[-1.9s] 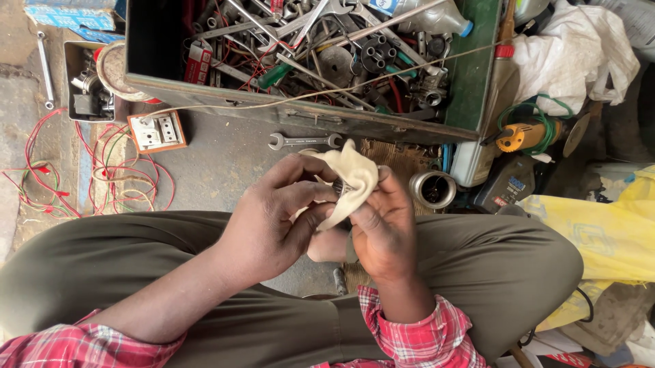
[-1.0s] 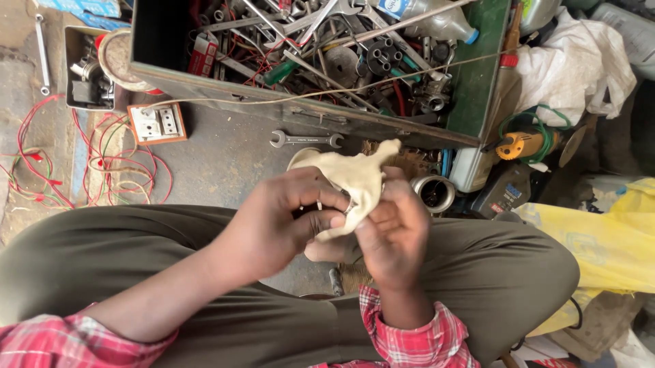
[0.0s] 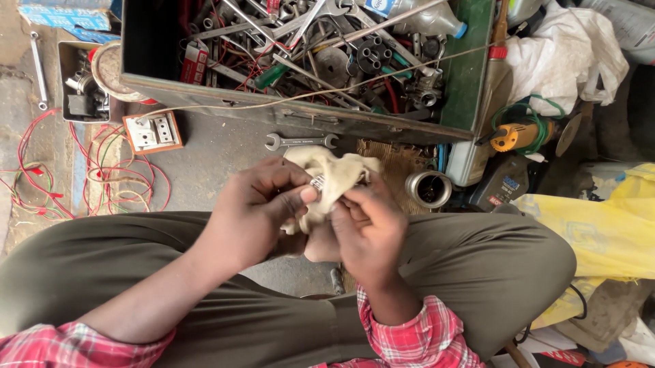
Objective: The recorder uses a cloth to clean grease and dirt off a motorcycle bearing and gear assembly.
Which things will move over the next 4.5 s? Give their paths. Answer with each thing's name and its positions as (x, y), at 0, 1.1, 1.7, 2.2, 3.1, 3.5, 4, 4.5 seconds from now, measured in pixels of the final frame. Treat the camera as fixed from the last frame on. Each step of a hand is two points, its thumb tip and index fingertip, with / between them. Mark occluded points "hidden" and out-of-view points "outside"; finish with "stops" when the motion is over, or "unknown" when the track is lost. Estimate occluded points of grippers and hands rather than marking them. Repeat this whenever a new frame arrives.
cream cleaning cloth: (338, 176) (334, 164) (344, 184) (372, 190) (390, 201) (362, 204) (350, 203) (365, 208)
small metal needle roller bearing: (316, 185) (335, 198) (323, 212) (330, 221) (349, 244) (354, 240) (347, 232) (347, 241)
left hand: (314, 197)/(314, 191) (319, 229)/(329, 216) (323, 232)/(318, 212) (334, 205)/(319, 205) (320, 258)/(339, 256) (334, 248)/(352, 249) (346, 260)/(335, 244) (343, 272)/(340, 260)
right hand: (336, 200)/(339, 190) (337, 203)/(344, 187) (330, 213)/(348, 211) (348, 194)/(376, 188) (351, 219)/(368, 194) (370, 234)/(364, 194) (339, 248)/(352, 202) (367, 259)/(373, 200)

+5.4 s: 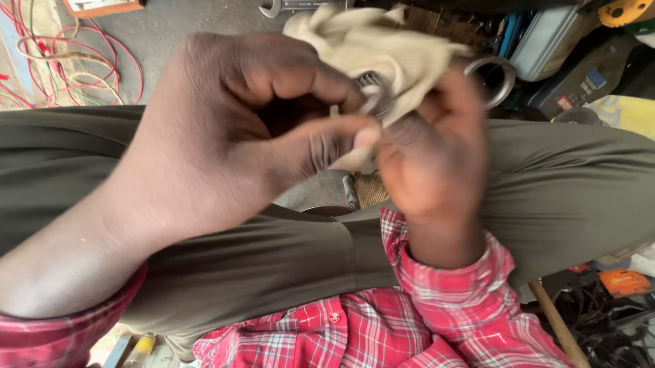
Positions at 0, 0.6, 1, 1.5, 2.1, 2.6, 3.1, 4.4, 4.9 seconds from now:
cream cleaning cloth: (384, 59) (433, 65) (438, 65) (412, 55) (370, 36) (404, 63) (379, 47) (376, 64) (377, 57)
small metal needle roller bearing: (372, 96) (385, 107) (378, 100) (377, 113) (395, 117) (376, 112) (373, 94) (375, 122) (370, 110)
left hand: (363, 136)/(355, 115) (364, 127)/(371, 120) (354, 126)/(372, 71) (368, 154)/(392, 101) (354, 166)/(389, 105) (355, 163)/(374, 72) (354, 132)/(349, 86) (363, 161)/(370, 98) (339, 165)/(395, 121)
right hand: (388, 130)/(398, 77) (378, 113)/(414, 51) (392, 108)/(427, 68) (405, 114)/(404, 58) (378, 120)/(380, 36) (373, 112)/(400, 51) (364, 118)/(401, 75) (359, 122)/(388, 80) (346, 137)/(380, 86)

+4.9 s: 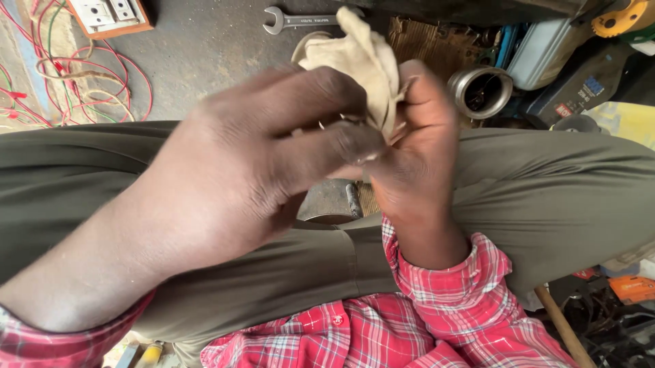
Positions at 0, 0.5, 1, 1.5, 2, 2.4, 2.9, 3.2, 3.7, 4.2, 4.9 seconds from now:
cream cleaning cloth: (363, 70) (354, 76) (349, 80) (342, 82) (338, 82) (340, 81) (343, 78) (349, 81) (326, 59) (317, 86) (313, 165)
small metal needle roller bearing: (353, 125) (345, 145) (342, 137) (341, 132) (339, 132) (341, 129) (334, 132) (348, 149) (316, 121) (289, 130) (291, 123)
left hand: (326, 177)/(376, 136) (357, 192)/(364, 120) (347, 177)/(353, 107) (325, 161)/(323, 119) (335, 158)/(321, 122) (329, 160)/(318, 116) (330, 163)/(326, 116) (342, 177)/(355, 128) (329, 147)/(327, 99) (302, 105)/(299, 81) (303, 137)/(310, 105)
right hand: (335, 148)/(369, 97) (334, 145)/(354, 83) (341, 137)/(358, 84) (332, 148)/(357, 84) (328, 147)/(347, 88) (330, 133)/(349, 75) (318, 151)/(346, 91) (343, 140)/(358, 76) (315, 158)/(324, 118) (299, 148)/(293, 123) (307, 186)/(303, 156)

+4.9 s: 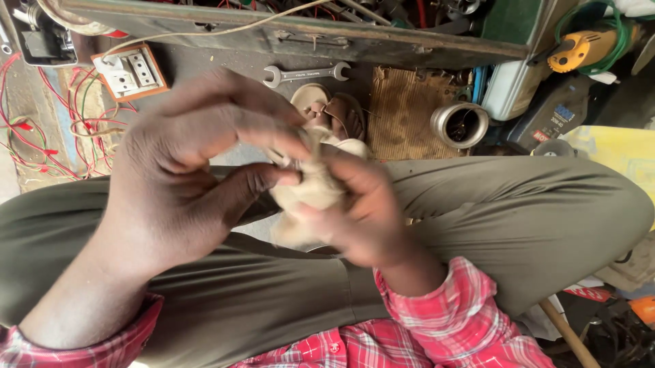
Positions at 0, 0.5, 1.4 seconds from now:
cream cleaning cloth: (310, 194) (346, 127) (368, 111)
small metal needle roller bearing: (287, 163) (288, 127) (317, 164)
left hand: (297, 173)/(302, 148) (302, 146)/(292, 113) (325, 195)/(302, 172)
right hand: (305, 213)/(301, 186) (403, 130)/(363, 111) (328, 178)/(346, 152)

